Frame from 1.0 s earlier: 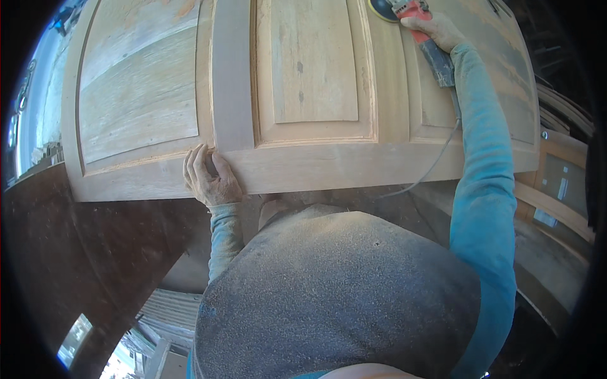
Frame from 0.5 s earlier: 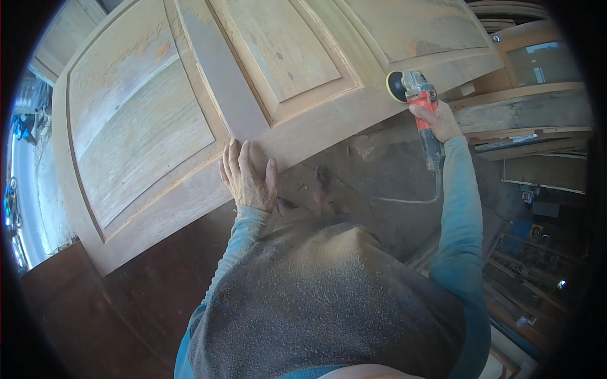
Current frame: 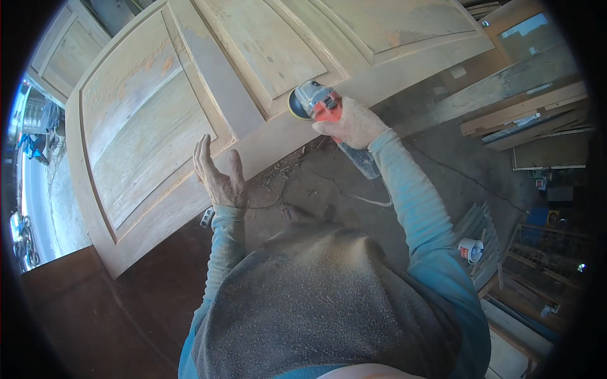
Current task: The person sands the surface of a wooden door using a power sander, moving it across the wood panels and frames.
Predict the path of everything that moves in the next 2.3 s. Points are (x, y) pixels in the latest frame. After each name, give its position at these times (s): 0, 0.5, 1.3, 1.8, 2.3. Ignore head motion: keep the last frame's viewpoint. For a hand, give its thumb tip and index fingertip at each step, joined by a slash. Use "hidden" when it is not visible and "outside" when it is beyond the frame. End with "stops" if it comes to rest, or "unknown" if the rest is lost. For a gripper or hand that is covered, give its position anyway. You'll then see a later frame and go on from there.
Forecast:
red and gray power sander: (334, 121) (417, 106) (441, 81) (424, 84) (427, 91)
left hand: (231, 154)/(204, 138) (171, 224)/(155, 222) (216, 205)/(204, 197) (336, 165)/(333, 156) (350, 154)/(347, 146)
right hand: (328, 124)/(338, 113) (403, 101)/(404, 100) (431, 70)/(435, 75) (420, 78)/(425, 81) (424, 84)/(428, 86)

